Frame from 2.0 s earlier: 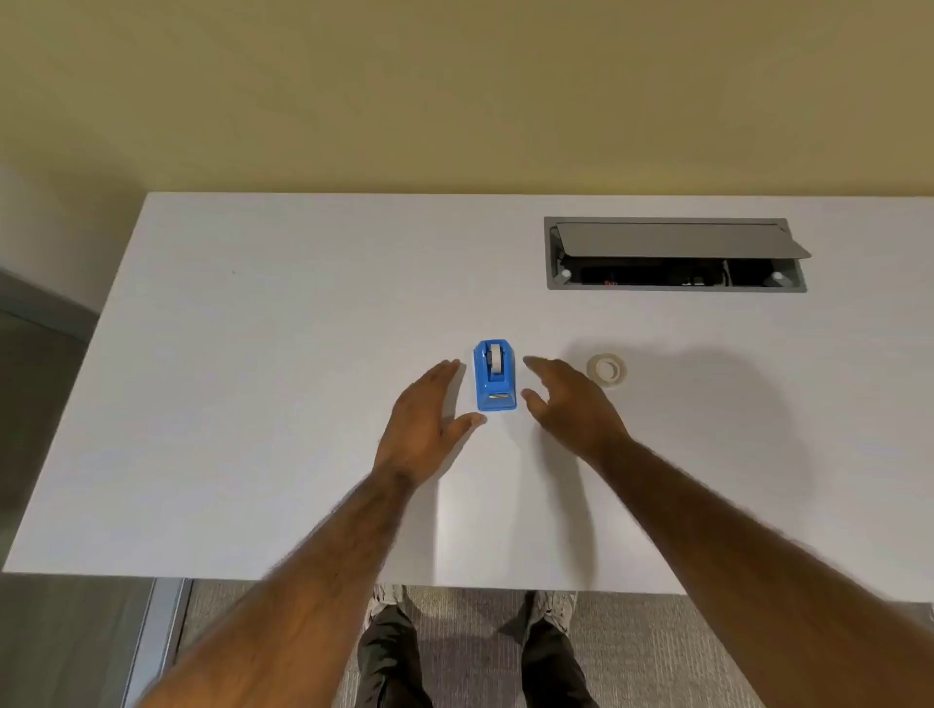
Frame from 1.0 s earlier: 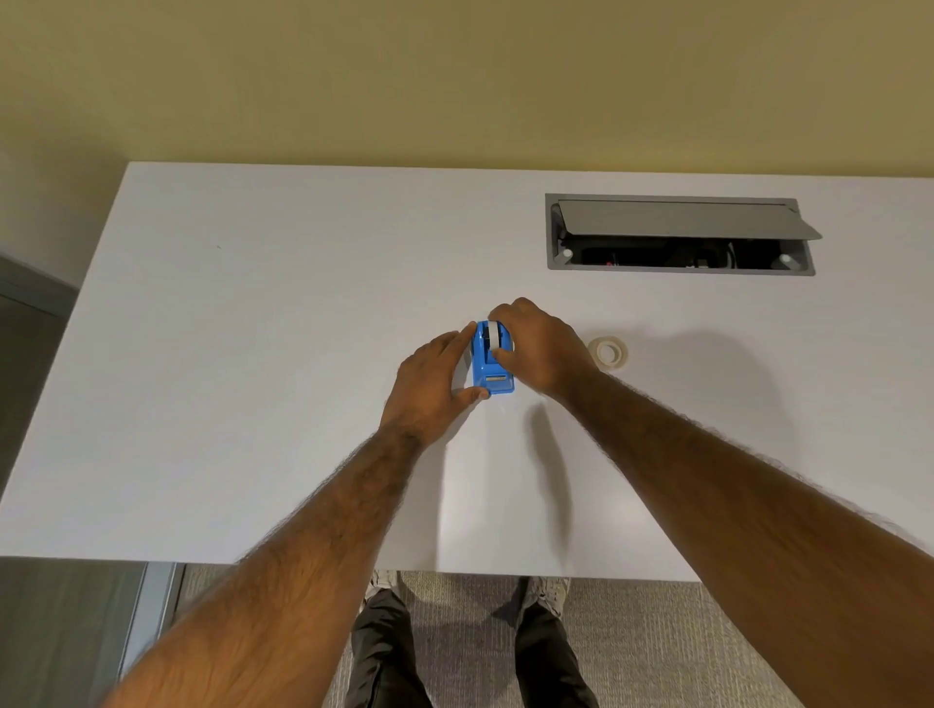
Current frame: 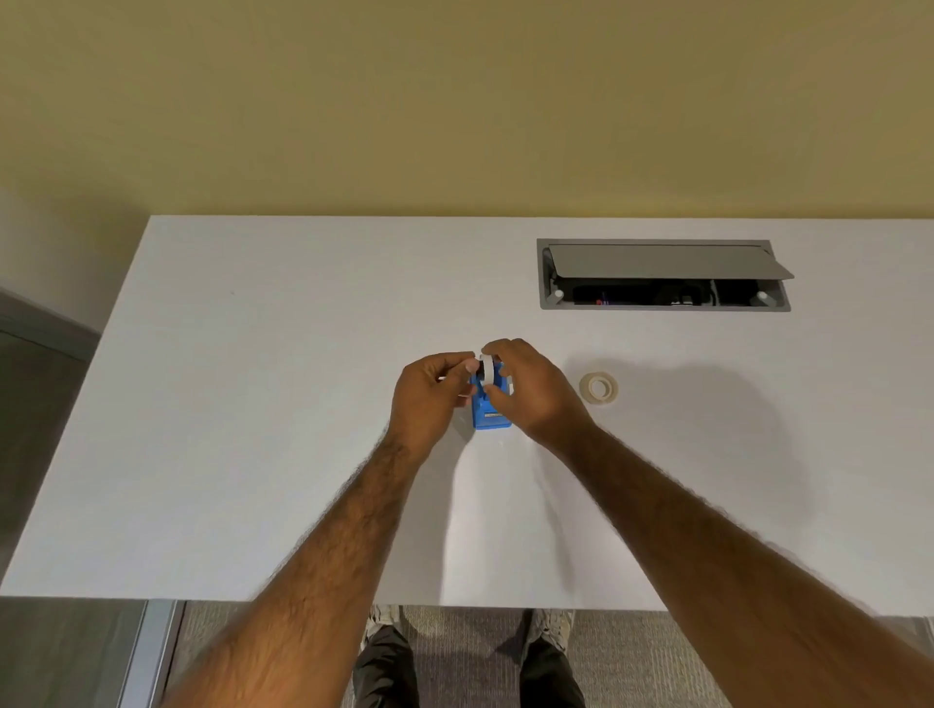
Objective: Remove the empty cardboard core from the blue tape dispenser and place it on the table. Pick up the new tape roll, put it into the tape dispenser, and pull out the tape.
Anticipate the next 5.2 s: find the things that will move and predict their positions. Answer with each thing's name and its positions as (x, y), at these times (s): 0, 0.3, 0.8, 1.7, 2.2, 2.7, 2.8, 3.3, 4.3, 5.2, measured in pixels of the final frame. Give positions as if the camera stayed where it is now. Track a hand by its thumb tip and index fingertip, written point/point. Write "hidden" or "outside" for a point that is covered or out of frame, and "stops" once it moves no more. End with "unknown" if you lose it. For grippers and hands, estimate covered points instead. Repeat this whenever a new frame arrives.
empty white cardboard tape core: (487, 369) (482, 352) (474, 347) (476, 334) (492, 303) (486, 314) stops
small black tape spindle: (480, 371) (490, 353) (482, 350) (495, 347) (517, 365) (526, 364) (522, 363) (478, 365) (468, 364) (474, 344)
new beige tape roll: (598, 388) (598, 388) (598, 388) (598, 388) (598, 388) (598, 388) (598, 388) (598, 388) hidden (500, 342)
left hand: (469, 363)/(475, 359) (475, 354)/(476, 348) (470, 343)/(475, 343) (471, 331)/(468, 338) (489, 309)/(482, 299) (489, 327)/(477, 297) (478, 324)/(469, 302) (466, 378)/(469, 354) (464, 373)/(462, 356) (471, 358)/(471, 338)
right hand: (487, 389)/(486, 353) (490, 363)/(487, 334) (490, 355)/(481, 340) (497, 358)/(495, 343) (518, 373)/(519, 365) (528, 371)/(528, 360) (526, 370)/(525, 357) (487, 375)/(481, 361) (596, 408)/(579, 372) (498, 360)/(496, 318)

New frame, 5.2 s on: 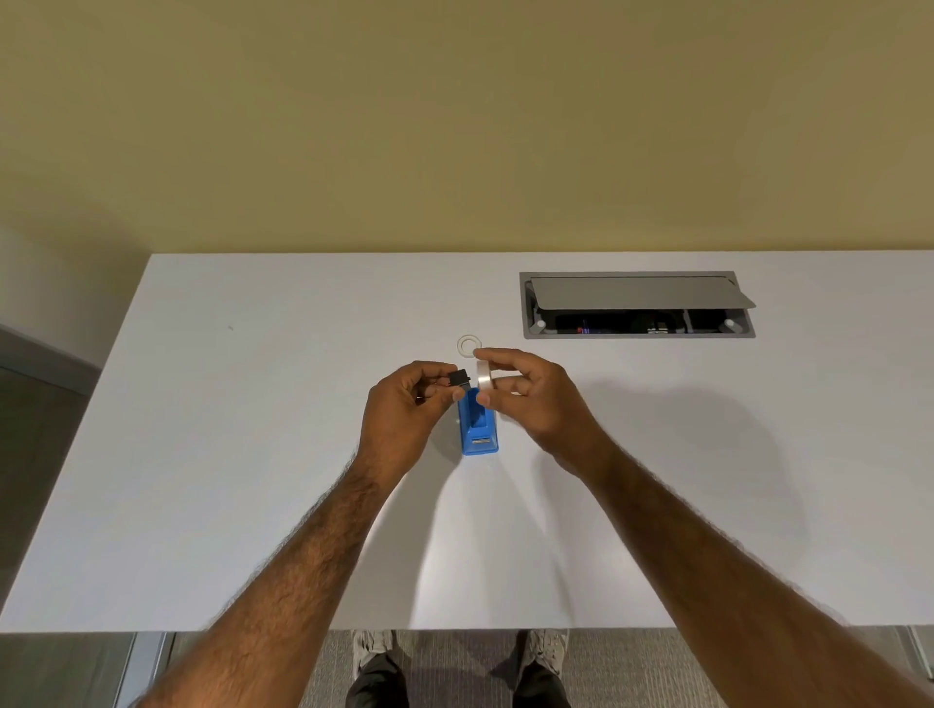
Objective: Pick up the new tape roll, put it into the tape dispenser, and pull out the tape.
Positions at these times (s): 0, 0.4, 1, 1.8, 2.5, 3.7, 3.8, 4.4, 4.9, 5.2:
small black tape spindle: (460, 378) (462, 377) (467, 381) (478, 381) hidden (479, 391) (478, 393) (473, 402) stops
new beige tape roll: (483, 375) (475, 374) (473, 380) (472, 382) (478, 376) (488, 391) (486, 391) (481, 402) stops
left hand: (457, 391)/(457, 372) (460, 387)/(462, 366) (458, 390)/(464, 369) (454, 393)/(457, 363) (462, 384)/(466, 363) (455, 424)/(444, 373) (471, 450)/(441, 383) (473, 455)/(446, 405) (462, 452)/(437, 404) (452, 424)/(435, 386)
right hand: (481, 393)/(479, 354) (477, 394)/(472, 347) (475, 398)/(468, 353) (474, 399)/(480, 372) (487, 381)/(485, 369) (483, 411)/(480, 370) (481, 411)/(480, 372) (474, 417)/(476, 385) (474, 421)/(473, 385) (476, 420)/(479, 394)

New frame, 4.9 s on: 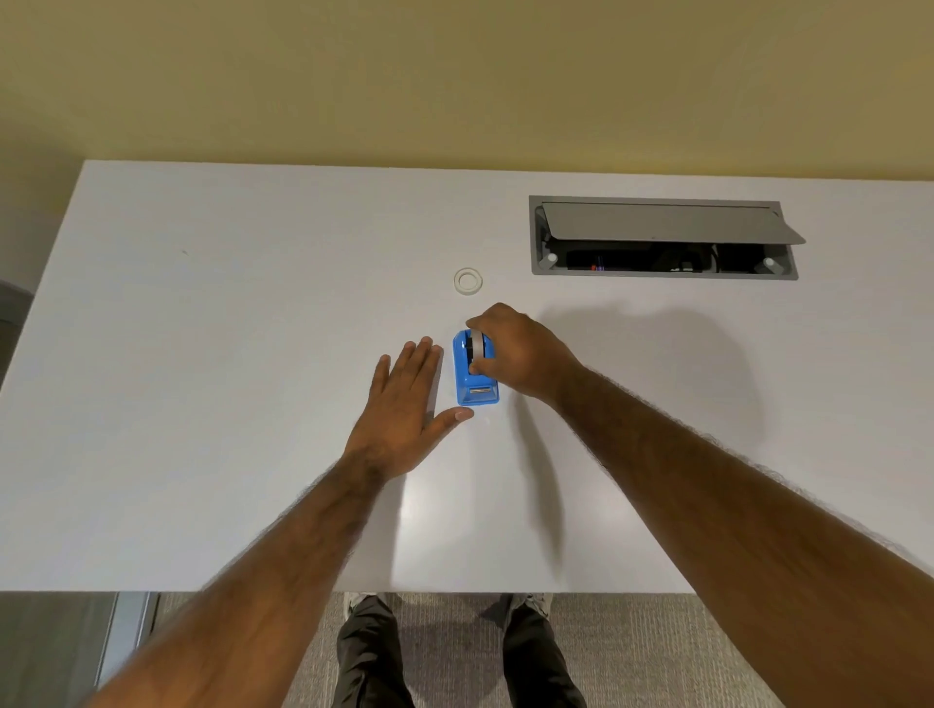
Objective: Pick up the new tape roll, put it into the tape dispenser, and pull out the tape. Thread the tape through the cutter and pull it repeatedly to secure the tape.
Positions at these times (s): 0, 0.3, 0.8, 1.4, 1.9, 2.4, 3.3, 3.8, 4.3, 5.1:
left hand: (459, 403)/(430, 347) (447, 370)/(428, 326) (479, 358)/(469, 328) (482, 364)/(469, 334) (481, 349)/(472, 326) (482, 356)/(476, 329) stops
right hand: (473, 367)/(473, 326) (476, 366)/(480, 336) (478, 345)/(484, 335) (477, 335)/(484, 335) (485, 332)/(487, 338) (482, 340)/(485, 339) (484, 336)/(488, 339) stops

